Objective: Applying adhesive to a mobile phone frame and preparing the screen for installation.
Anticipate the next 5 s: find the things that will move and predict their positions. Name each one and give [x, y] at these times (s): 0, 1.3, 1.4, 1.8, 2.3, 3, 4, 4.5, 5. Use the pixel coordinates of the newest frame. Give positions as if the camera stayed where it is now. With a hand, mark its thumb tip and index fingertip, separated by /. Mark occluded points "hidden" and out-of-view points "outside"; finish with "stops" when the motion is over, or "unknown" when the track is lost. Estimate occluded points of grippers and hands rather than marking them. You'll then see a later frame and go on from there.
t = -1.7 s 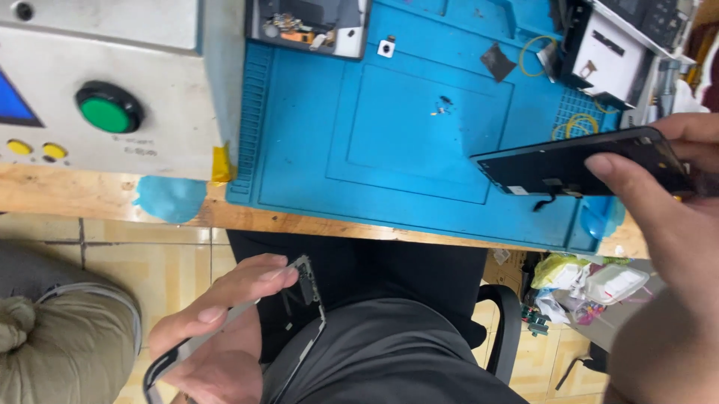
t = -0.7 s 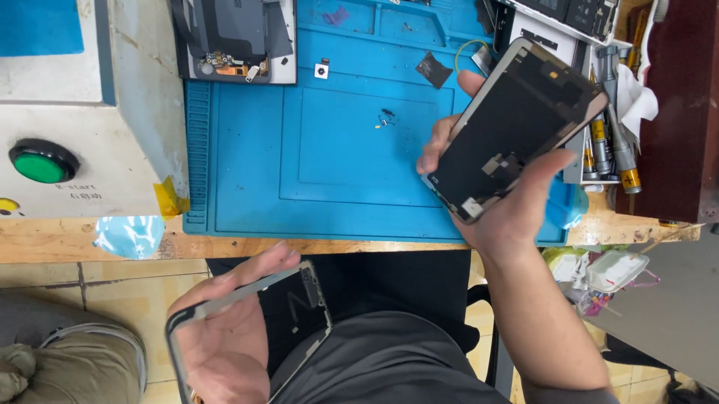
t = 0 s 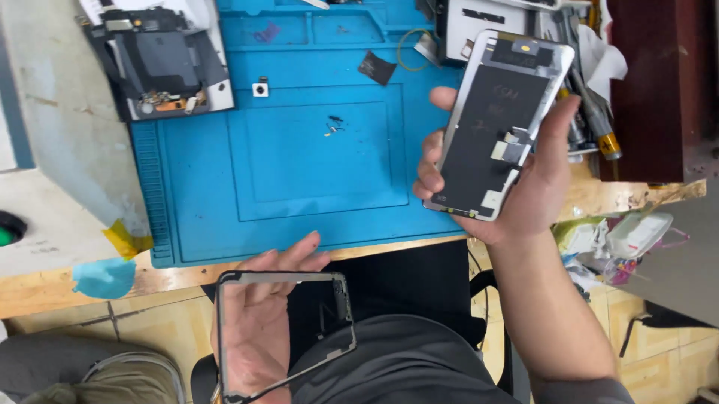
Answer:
black phone screen panel: [499, 125] [414, 313] [406, 312] [399, 337] [388, 382] outside outside [337, 399] [334, 402]
thin black phone bezel frame: [285, 331] [335, 374] [342, 354] [357, 356] [363, 400] outside outside outside [323, 401]
left hand: [262, 386]/[273, 257] outside/[348, 294] [328, 391]/[350, 285] outside/[367, 292] outside/[383, 330] outside/[363, 363] outside/[333, 352] outside/[330, 358] outside/[332, 367]
right hand: [574, 108]/[434, 98] [421, 312]/[445, 309] [419, 314]/[432, 309] [419, 339]/[416, 325] [413, 380]/[403, 361] [401, 392]/[398, 361] outside/[358, 391] outside/[359, 389] outside/[358, 387]

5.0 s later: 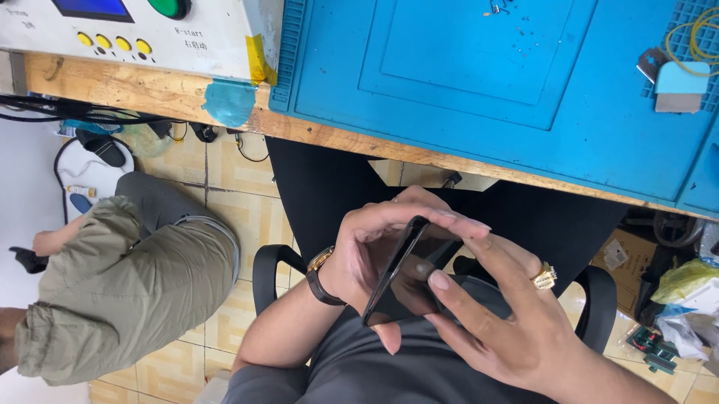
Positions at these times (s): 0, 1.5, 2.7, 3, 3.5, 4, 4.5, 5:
black phone screen panel: [413, 275] [431, 258] [421, 296] [414, 305] [448, 350] [481, 277] [477, 274] [484, 267]
thin black phone bezel frame: [402, 269] [422, 256] [415, 294] [409, 303] [445, 344] [481, 274] [477, 272] [484, 264]
left hand: [389, 353]/[444, 219] [403, 337]/[417, 199] [402, 358]/[439, 234] [398, 369]/[444, 243] [397, 382]/[424, 329] [402, 360]/[428, 238] [452, 281]/[452, 265] [453, 266]/[463, 257]
right hand: [436, 319]/[439, 276] [434, 314]/[445, 261] [452, 309]/[447, 285] [442, 320]/[448, 293] [505, 333]/[487, 318] [515, 287]/[513, 284] [500, 286]/[509, 271] [510, 276]/[515, 265]

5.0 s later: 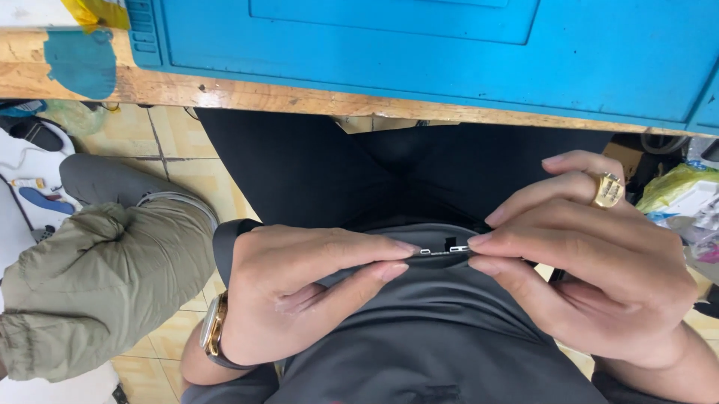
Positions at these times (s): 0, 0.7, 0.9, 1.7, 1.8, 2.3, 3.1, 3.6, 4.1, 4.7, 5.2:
black phone screen panel: [438, 258] [458, 254] [462, 252] [492, 245] [497, 246] [516, 242] [498, 246] [487, 236] [490, 235] [493, 220] [491, 219]
thin black phone bezel frame: [438, 254] [458, 250] [463, 248] [493, 239] [498, 240] [516, 236] [498, 241] [488, 232] [490, 230] [493, 216] [491, 216]
left hand: [394, 266]/[407, 253] [399, 255]/[401, 248] [398, 252]/[404, 243] [376, 236]/[370, 225] [384, 237]/[376, 222] [436, 228]/[429, 200] [479, 255]/[486, 233] [480, 242]/[484, 223] [481, 238]/[477, 219] [486, 233]/[500, 206] [480, 224]/[491, 202]
right hand: [475, 260]/[479, 248] [516, 253]/[534, 246] [522, 255]/[538, 245] [535, 267]/[580, 202] [544, 262]/[582, 219] [528, 253]/[557, 228] [513, 252]/[522, 228] [506, 242]/[517, 218] [504, 241]/[523, 215] [505, 229]/[531, 198] [501, 230]/[537, 188]

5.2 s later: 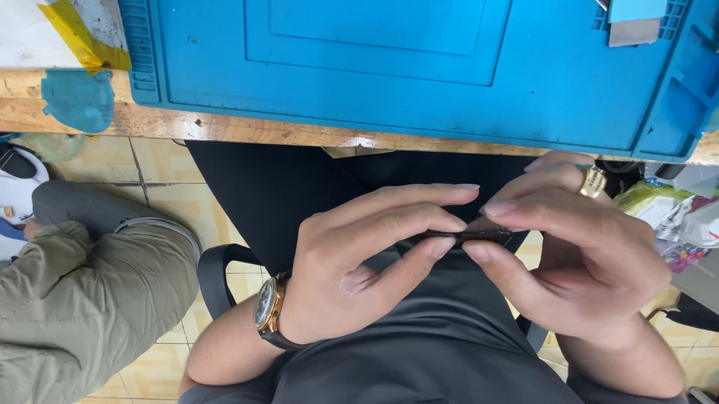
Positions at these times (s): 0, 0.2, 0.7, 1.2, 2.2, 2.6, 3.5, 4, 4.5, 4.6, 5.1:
black phone screen panel: [458, 237] [457, 236] [458, 232] [452, 245] [460, 254] [457, 283] [467, 308] [458, 302] [471, 296] [463, 280] [458, 277]
thin black phone bezel frame: [458, 233] [457, 232] [458, 227] [452, 241] [458, 244] [452, 242] [431, 295] [425, 282] [428, 278] [412, 267] [413, 258]
left hand: [448, 241]/[457, 222] [440, 240]/[454, 225] [444, 238]/[458, 220] [435, 246]/[437, 233] [432, 260]/[444, 248] [393, 272]/[408, 284] [430, 342]/[438, 344] [421, 326]/[426, 324] [411, 319]/[418, 317] [402, 315]/[398, 307] [401, 305]/[402, 298]
right hand: [469, 246]/[497, 208] [466, 244]/[514, 217] [470, 243]/[435, 248] [471, 254]/[487, 235] [448, 274]/[469, 235] [471, 302]/[483, 257] [471, 307]/[468, 308] [458, 283]/[470, 292] [487, 262]/[469, 267] [512, 276]/[484, 256] [503, 251]/[454, 257]

